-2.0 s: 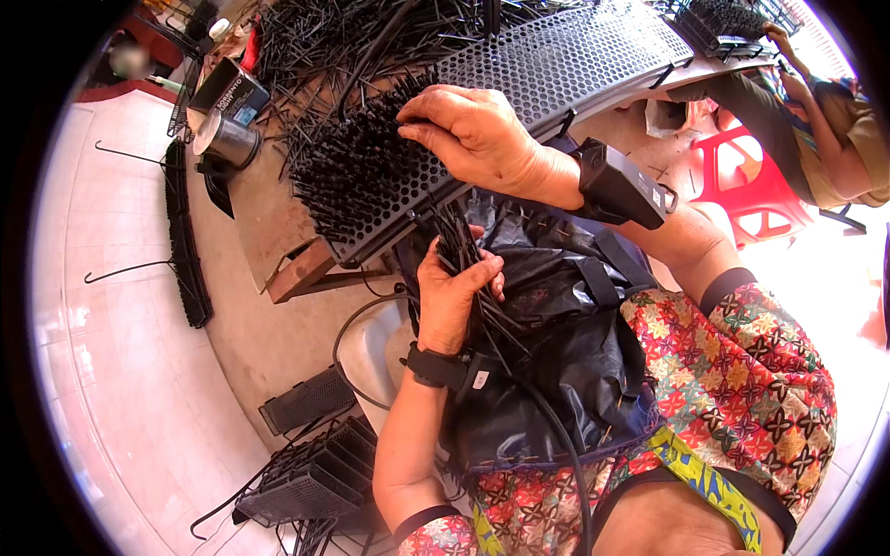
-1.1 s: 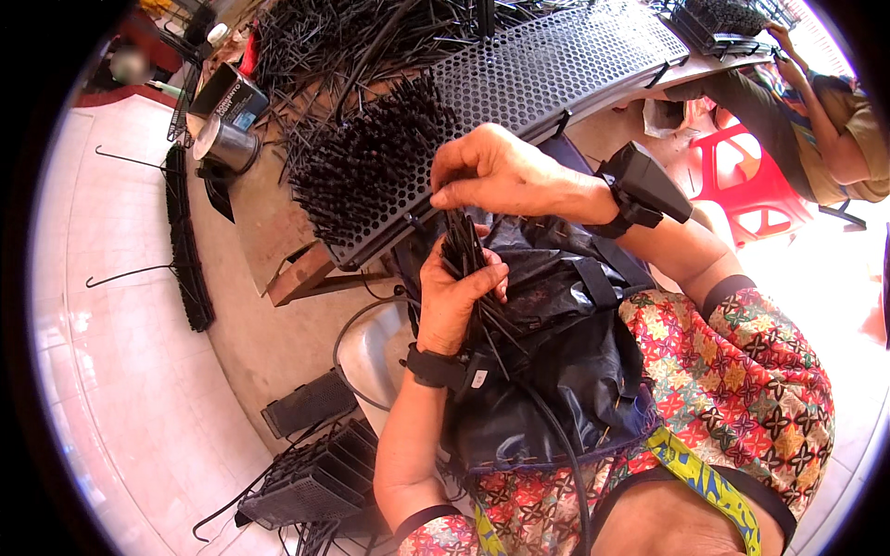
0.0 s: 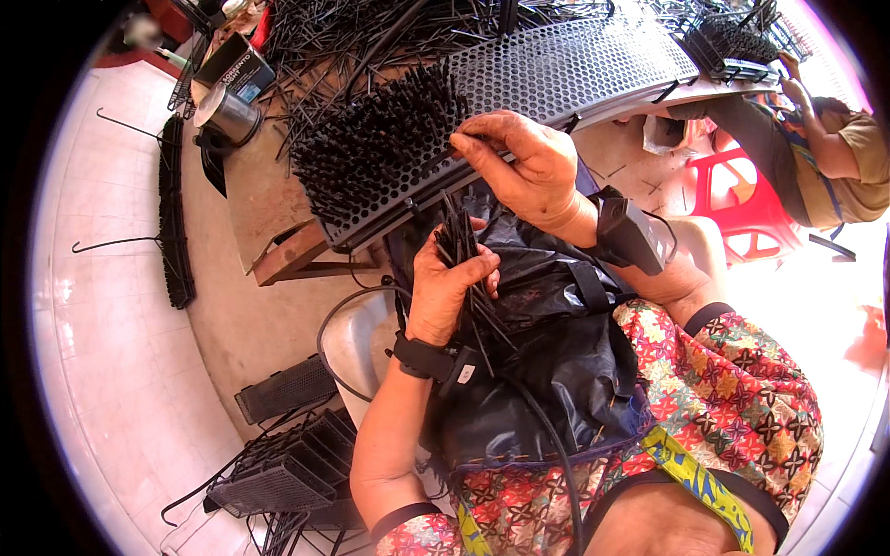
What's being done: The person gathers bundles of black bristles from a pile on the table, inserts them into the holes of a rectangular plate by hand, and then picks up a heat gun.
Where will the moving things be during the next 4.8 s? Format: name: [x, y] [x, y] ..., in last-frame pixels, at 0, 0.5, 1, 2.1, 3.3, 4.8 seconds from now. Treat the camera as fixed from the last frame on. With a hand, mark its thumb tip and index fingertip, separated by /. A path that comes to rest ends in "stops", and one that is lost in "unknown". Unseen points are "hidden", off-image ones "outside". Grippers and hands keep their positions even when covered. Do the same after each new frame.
bundle of black bristles: hidden [459, 246] [457, 250] [463, 255] [459, 249] [396, 241]
right hand: [457, 143]/[470, 133] [445, 178]/[454, 166] [397, 164]/[408, 153] [463, 194]/[464, 192] [454, 90]/[457, 78] [439, 304]/[442, 304]

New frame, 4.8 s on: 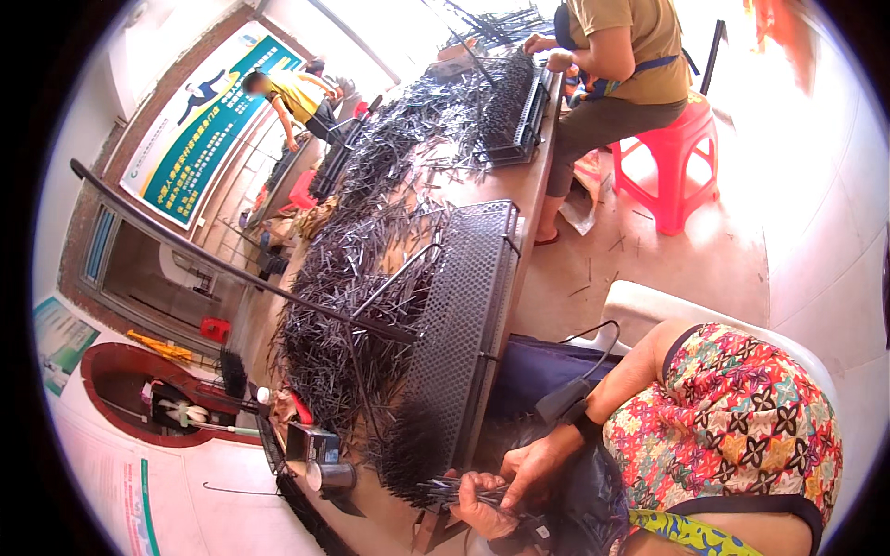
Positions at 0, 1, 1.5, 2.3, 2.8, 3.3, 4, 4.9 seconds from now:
bundle of black bristles: [466, 492] [451, 486] [468, 471] [474, 483] [492, 480] stops
left hand: [466, 479]/[454, 471] [439, 472]/[422, 469] [454, 455]/[431, 458] [486, 472]/[471, 464] [507, 472]/[504, 466] [505, 470]/[502, 465] [509, 469]/[503, 461] [502, 470]/[501, 467]
right hand: [510, 506]/[522, 500] [506, 485]/[497, 490] [491, 441]/[493, 465] [477, 440]/[479, 445] [485, 453]/[484, 452] [427, 410]/[418, 402] [432, 440]/[426, 429] [423, 431]/[416, 422]

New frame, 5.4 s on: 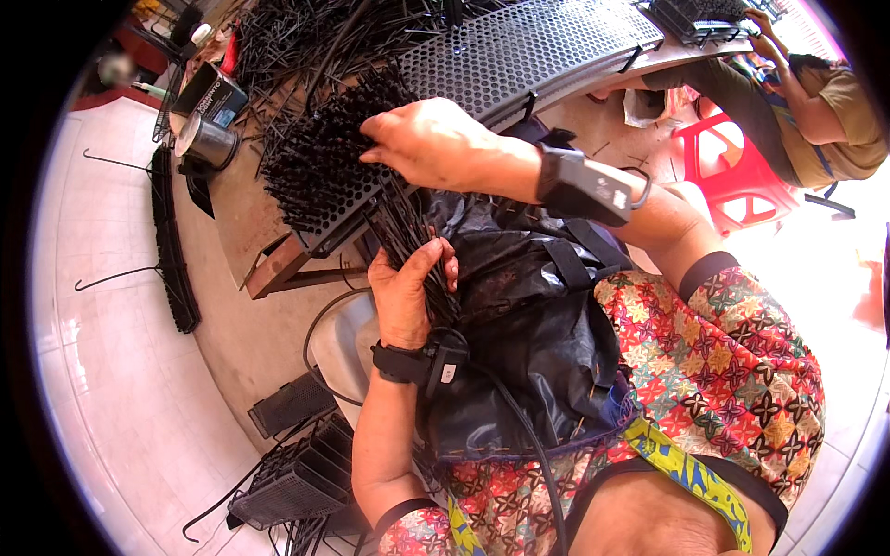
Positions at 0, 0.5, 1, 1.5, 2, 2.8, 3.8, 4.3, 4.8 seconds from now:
bundle of black bristles: [406, 242] [410, 244] [407, 245] [405, 248] [427, 247] stops
single black bristle: hidden [423, 141] [398, 129] hidden hidden hidden hidden hidden hidden
single black bristle: hidden hidden hidden hidden hidden hidden hidden [432, 207] [439, 178]
left hand: [436, 242]/[434, 237] [439, 242]/[434, 232] [436, 243]/[429, 233] [433, 244]/[427, 231] [456, 251]/[453, 241] [452, 246]/[447, 222] [452, 255]/[449, 230] [456, 248]/[457, 245] [455, 251]/[454, 240]
right hand: [374, 162]/[376, 141] [426, 87]/[426, 94] [397, 110]/[396, 102] [380, 133]/[383, 121] [411, 187]/[414, 193] [412, 79]/[417, 70] [405, 197]/[411, 190] [428, 164]/[432, 175] [441, 124]/[438, 128]

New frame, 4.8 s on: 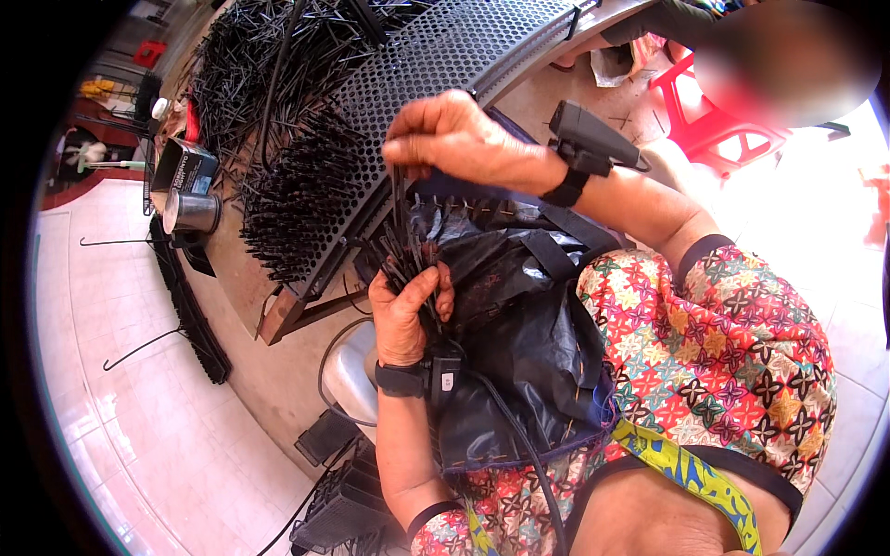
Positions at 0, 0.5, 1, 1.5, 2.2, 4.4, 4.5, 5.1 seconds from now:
bundle of black bristles: [409, 271] [406, 269] [404, 267] [403, 268] [393, 273] [397, 286] [397, 285] [417, 283]
single black bristle: [399, 203] [368, 132] [366, 142] hidden hidden hidden hidden hidden
right hand: [386, 151]/[386, 154] [359, 99]/[361, 86] [355, 109]/[355, 101] [338, 149]/[350, 129] [396, 189]/[393, 186] [412, 252]/[412, 257] [412, 246]/[412, 253] [378, 96]/[388, 103]

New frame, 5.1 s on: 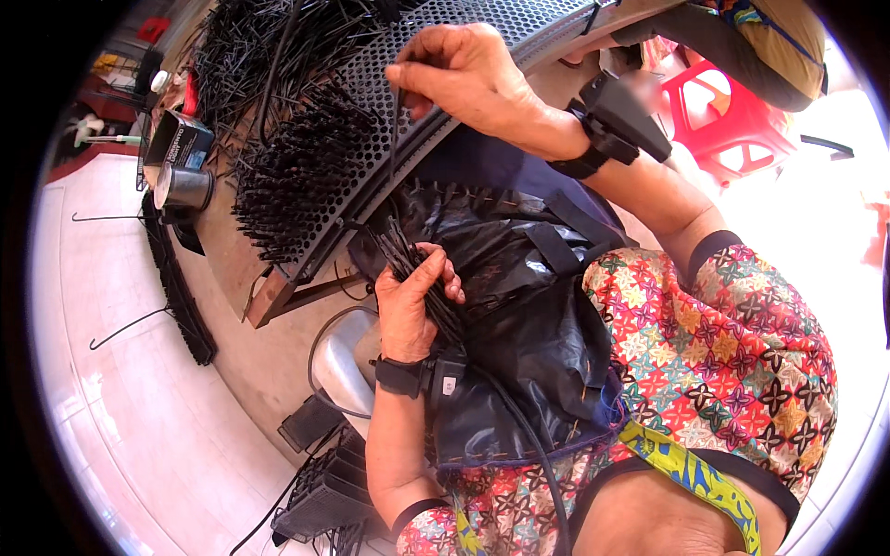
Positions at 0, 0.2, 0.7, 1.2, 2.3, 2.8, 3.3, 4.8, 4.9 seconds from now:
bundle of black bristles: [414, 270] [412, 270] [420, 262] [439, 274] [400, 270] stops
single black bristle: [395, 128] [367, 114] hidden hidden hidden hidden hidden hidden hidden
left hand: [437, 254]/[434, 249] [436, 252]/[432, 249] [444, 255]/[444, 241] [458, 267]/[465, 258] [422, 249]/[425, 249] [427, 253]/[426, 236] [432, 251]/[430, 241] [422, 253]/[419, 248] [423, 254]/[419, 247]
right hand: [390, 72]/[398, 80] [363, 73]/[374, 68] [359, 135]/[356, 119] [348, 109]/[345, 94] [395, 222]/[403, 204] [416, 245]/[419, 244] [416, 216]/[420, 210] [335, 121]/[335, 107] [338, 123]/[341, 108]

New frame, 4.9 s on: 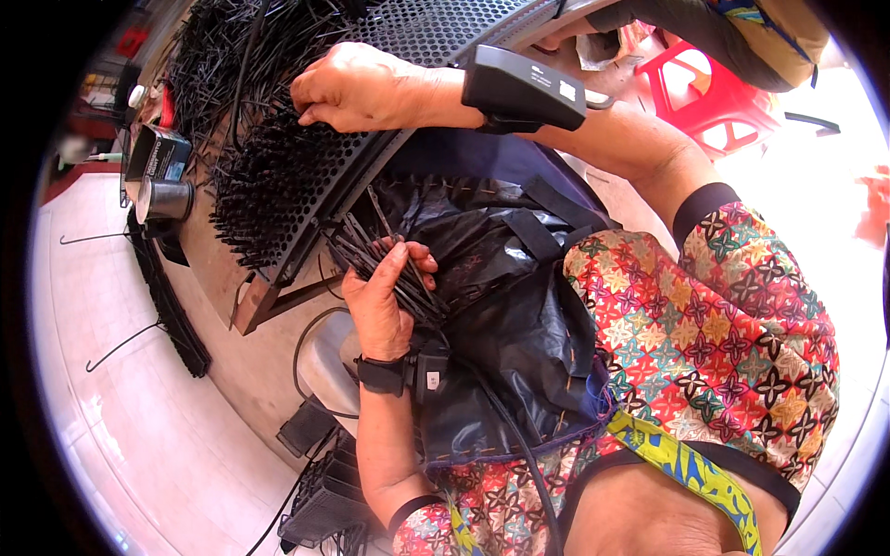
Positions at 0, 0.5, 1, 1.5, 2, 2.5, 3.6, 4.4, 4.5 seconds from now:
bundle of black bristles: [382, 264] [378, 265] [378, 264] [378, 266] [374, 269] [376, 264] [400, 256] [388, 253] [387, 253]
single black bristle: hidden hidden hidden hidden hidden hidden hidden [376, 146] [369, 111]
left hand: [400, 249]/[396, 243] [396, 249]/[394, 243] [394, 246]/[392, 241] [393, 245]/[390, 239] [387, 246]/[385, 237] [398, 245]/[404, 234] [422, 247]/[433, 245] [404, 240]/[416, 227] [401, 241]/[414, 226]
right hand: [306, 123]/[309, 109] [345, 185]/[363, 156] [322, 92]/[326, 73] [297, 132]/[290, 117] [318, 164]/[303, 146] [392, 207]/[397, 208] [353, 179]/[363, 156] [381, 84]/[381, 93] [378, 56]/[375, 61]

